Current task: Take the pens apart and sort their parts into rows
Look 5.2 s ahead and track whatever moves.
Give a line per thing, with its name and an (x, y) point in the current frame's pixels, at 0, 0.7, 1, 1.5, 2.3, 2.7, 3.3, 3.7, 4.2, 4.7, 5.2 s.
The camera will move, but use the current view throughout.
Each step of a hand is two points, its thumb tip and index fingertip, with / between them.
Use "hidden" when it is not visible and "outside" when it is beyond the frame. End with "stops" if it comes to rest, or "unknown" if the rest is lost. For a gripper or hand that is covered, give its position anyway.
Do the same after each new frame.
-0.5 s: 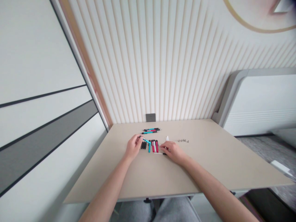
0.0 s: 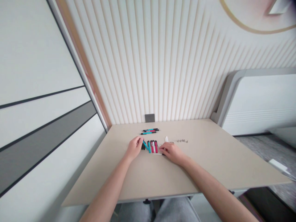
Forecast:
left hand: (143, 139)/(144, 141) (144, 139)/(148, 139) (146, 141)/(150, 139) (147, 146)/(149, 146) (149, 153)/(150, 150) stops
right hand: (162, 150)/(159, 151) (162, 150)/(159, 152) (161, 150)/(159, 152) (162, 148)/(160, 149) (165, 142)/(163, 144) (168, 143)/(165, 144) (162, 143)/(161, 143) (165, 143)/(165, 145) (163, 145)/(164, 147) stops

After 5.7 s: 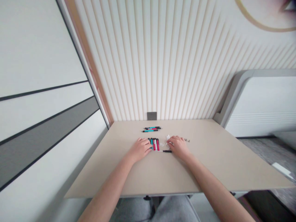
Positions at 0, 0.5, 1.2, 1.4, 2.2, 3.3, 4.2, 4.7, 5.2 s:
white ink refill: (158, 151) (158, 151) (158, 151) (158, 151) (158, 151) (154, 139) (156, 146) (156, 143) (171, 136)
black pen grip: (167, 151) (167, 151) (167, 151) (164, 151) (165, 150) hidden (171, 145) (167, 149) (177, 142)
left hand: (152, 149)/(152, 149) (152, 150)/(152, 149) (152, 150)/(152, 149) (151, 150)/(152, 149) (155, 153)/(154, 152) (147, 141)/(147, 142) (150, 144)/(151, 145) (150, 142)/(151, 140) (148, 142)/(151, 141)
right hand: (169, 143)/(167, 144) (165, 144)/(164, 146) (163, 145)/(163, 146) (163, 150)/(163, 150) (162, 151)/(161, 152) (167, 147)/(165, 149) (167, 144)/(164, 144) (163, 149)/(160, 150) (175, 141)/(172, 142)

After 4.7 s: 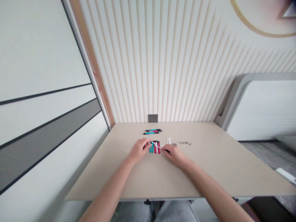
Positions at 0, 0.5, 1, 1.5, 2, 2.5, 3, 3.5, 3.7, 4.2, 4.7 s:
white ink refill: (157, 146) (172, 139) (167, 142) (171, 145) (168, 143) (165, 146) (163, 144) (167, 141) (168, 141) (168, 144) (168, 144)
black pen grip: (168, 152) (178, 144) (173, 146) (175, 145) (171, 146) (172, 146) (169, 150) (169, 149) (169, 148) (179, 143) (175, 147)
left hand: (151, 145)/(152, 142) (149, 144)/(152, 143) (149, 145)/(153, 143) (149, 145)/(153, 144) (150, 145)/(153, 144) (150, 145)/(152, 145) (150, 146)/(153, 145) (150, 146)/(153, 145) (150, 146)/(153, 145) (149, 144)/(151, 144) (137, 139)/(139, 136)
right hand: (164, 151)/(161, 153) (176, 144)/(173, 145) (172, 146)/(169, 148) (175, 144)/(173, 146) (172, 146)/(170, 148) (171, 145)/(169, 148) (168, 149)/(166, 151) (169, 148)/(168, 150) (170, 147)/(168, 149) (177, 142)/(175, 144) (174, 145)/(172, 147)

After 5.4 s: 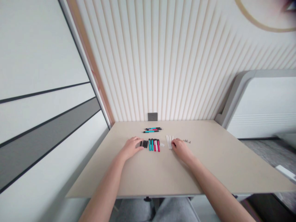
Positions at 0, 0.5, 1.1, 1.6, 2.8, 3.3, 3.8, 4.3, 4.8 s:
black pen grip: (174, 145) (173, 145) (180, 140) (179, 142) (176, 143) stops
right hand: (174, 144)/(172, 146) (173, 144)/(171, 146) (177, 137)/(175, 136) (177, 141)/(175, 141) (175, 144)/(173, 145) (175, 142)/(172, 144) stops

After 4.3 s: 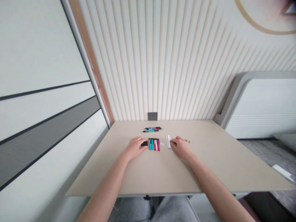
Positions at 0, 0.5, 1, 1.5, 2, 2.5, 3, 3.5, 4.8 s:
black pen grip: (174, 144) (175, 144) (174, 144) (176, 141) (174, 137) (172, 138) (168, 138) (167, 139) (145, 144)
right hand: (172, 142)/(170, 143) (173, 143)/(170, 143) (173, 143)/(170, 144) (174, 140)/(171, 141) (172, 138)/(170, 137) (170, 139)/(169, 139) (171, 137)/(171, 137) (170, 138)/(169, 137) (146, 146)/(145, 147)

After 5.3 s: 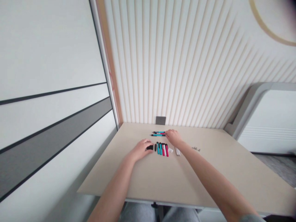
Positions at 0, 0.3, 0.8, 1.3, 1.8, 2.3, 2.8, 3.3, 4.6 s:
teal pen with black grip: (158, 135) (159, 135) (161, 135) (170, 138) (170, 139) (170, 140) (170, 141) (171, 140) (168, 142)
left hand: (153, 151)/(155, 146) (156, 152)/(158, 144) (157, 151)/(159, 146) (158, 151)/(159, 147) (154, 150)/(157, 146) (156, 151)/(159, 146) (156, 150)/(158, 146) (153, 150)/(156, 146) (154, 145)/(155, 137)
right hand: (167, 134)/(165, 136) (167, 136)/(166, 135) (170, 134)/(169, 135) (181, 143)/(178, 143) stops

